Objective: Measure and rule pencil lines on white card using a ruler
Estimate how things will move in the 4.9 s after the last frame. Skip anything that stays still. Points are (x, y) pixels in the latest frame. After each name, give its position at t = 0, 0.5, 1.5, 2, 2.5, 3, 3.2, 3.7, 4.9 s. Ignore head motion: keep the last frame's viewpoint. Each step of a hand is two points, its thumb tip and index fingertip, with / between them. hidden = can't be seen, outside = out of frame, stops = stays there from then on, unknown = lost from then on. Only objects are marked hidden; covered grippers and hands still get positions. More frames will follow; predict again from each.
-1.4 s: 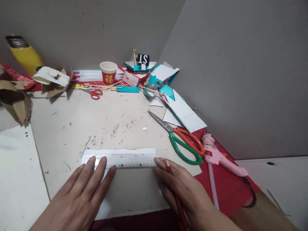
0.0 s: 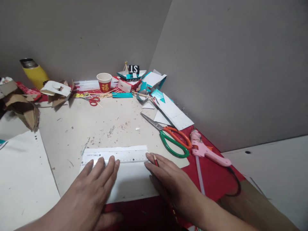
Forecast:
red and black pencil: (166, 189) (193, 202) (136, 126) (106, 130) (101, 131) (138, 132) (175, 158) (164, 182) (158, 179)
left hand: (117, 213)/(121, 164) (120, 211)/(122, 165) (123, 215)/(121, 166) (119, 190)/(122, 164) (121, 195)/(123, 166) (126, 212)/(122, 166) (120, 215)/(122, 167) (118, 211)/(122, 167) (123, 210)/(121, 167)
right hand: (157, 177)/(146, 165) (166, 180)/(152, 163) (112, 134)/(112, 140) (89, 146)/(92, 146) (86, 147)/(91, 147) (109, 138)/(107, 142) (148, 149)/(135, 147) (152, 173)/(138, 159) (151, 172)/(137, 162)

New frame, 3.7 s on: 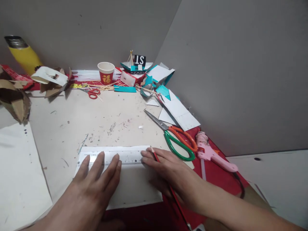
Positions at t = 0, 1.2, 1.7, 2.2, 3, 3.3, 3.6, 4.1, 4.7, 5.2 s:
red and black pencil: (171, 189) (163, 185) (161, 182) (160, 178) (164, 187) (162, 184) (162, 178) (161, 178) (160, 175) (160, 175)
left hand: (116, 216)/(123, 169) (122, 215)/(121, 169) (119, 214)/(113, 165) (109, 202)/(97, 163) (106, 197)/(110, 160) (111, 202)/(110, 163) (111, 205)/(112, 162) (112, 207)/(115, 167) stops

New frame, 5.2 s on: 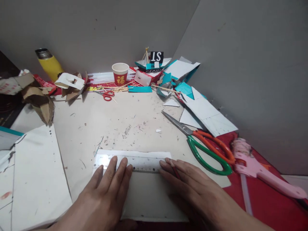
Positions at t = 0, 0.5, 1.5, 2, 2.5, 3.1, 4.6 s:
red and black pencil: (184, 189) (183, 186) (224, 210) (199, 183) (199, 185) (204, 189) (205, 205)
left hand: (129, 215)/(132, 172) (129, 218)/(131, 170) (128, 212)/(130, 171) (126, 205)/(132, 172) (129, 212)/(133, 173) (128, 208)/(130, 169) (136, 212)/(131, 171)
right hand: (178, 187)/(159, 174) (178, 190)/(159, 175) (197, 189)/(184, 169) (174, 172)/(168, 157) (176, 170)/(167, 160) (177, 170)/(169, 158) (188, 189)/(173, 175)

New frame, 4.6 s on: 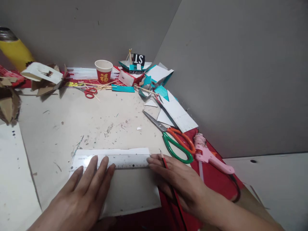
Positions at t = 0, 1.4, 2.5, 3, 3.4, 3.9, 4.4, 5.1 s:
red and black pencil: (173, 191) (162, 179) (163, 183) (166, 187) (165, 186) (166, 180) stops
left hand: (116, 209)/(113, 170) (109, 202)/(111, 173) (111, 205)/(117, 173) unknown

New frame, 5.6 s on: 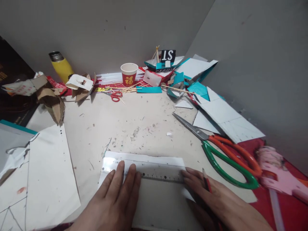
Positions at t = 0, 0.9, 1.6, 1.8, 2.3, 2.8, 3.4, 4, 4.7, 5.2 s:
red and black pencil: (213, 201) (217, 205) (221, 218) (219, 217) (217, 215) (216, 208) (214, 203) (214, 202) (217, 213) (216, 212)
left hand: (141, 219)/(140, 177) (141, 221)/(142, 177) (147, 224)/(146, 178) (146, 224)/(146, 178) (147, 226)/(141, 177) stops
right hand: (200, 205)/(183, 180) (203, 204)/(185, 180) (202, 200)/(189, 179) (202, 199)/(190, 177) (201, 198)/(190, 175) (200, 195)/(188, 173) (198, 196)/(184, 174) (198, 197)/(184, 174) (201, 196)/(189, 174) (200, 197)/(188, 177)

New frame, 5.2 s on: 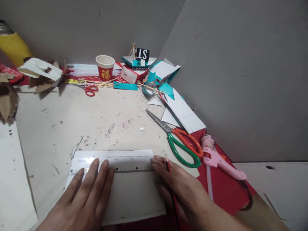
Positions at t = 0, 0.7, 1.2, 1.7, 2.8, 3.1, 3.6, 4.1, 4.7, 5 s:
clear plastic ruler: (112, 165) (115, 165) (116, 166) (116, 166) (115, 164) (116, 165) (119, 168) (119, 168) (120, 167) (120, 166)
red and black pencil: (173, 192) (172, 185) (172, 183) (172, 185) (240, 219) (165, 138) (100, 131) (99, 134) (93, 130) (81, 125)
left hand: (118, 222)/(118, 173) (115, 215)/(113, 174) (113, 209)/(113, 174) (112, 215)/(113, 174) (104, 214)/(117, 174) (116, 221)/(119, 173) stops
right hand: (163, 183)/(154, 167) (163, 182)/(155, 165) (164, 182)/(152, 166) (164, 182)/(153, 167) (178, 186)/(153, 167) (119, 152)/(118, 164) (78, 148)/(83, 150) (79, 149)/(83, 152) (78, 149)/(79, 151) (74, 148)/(76, 149)

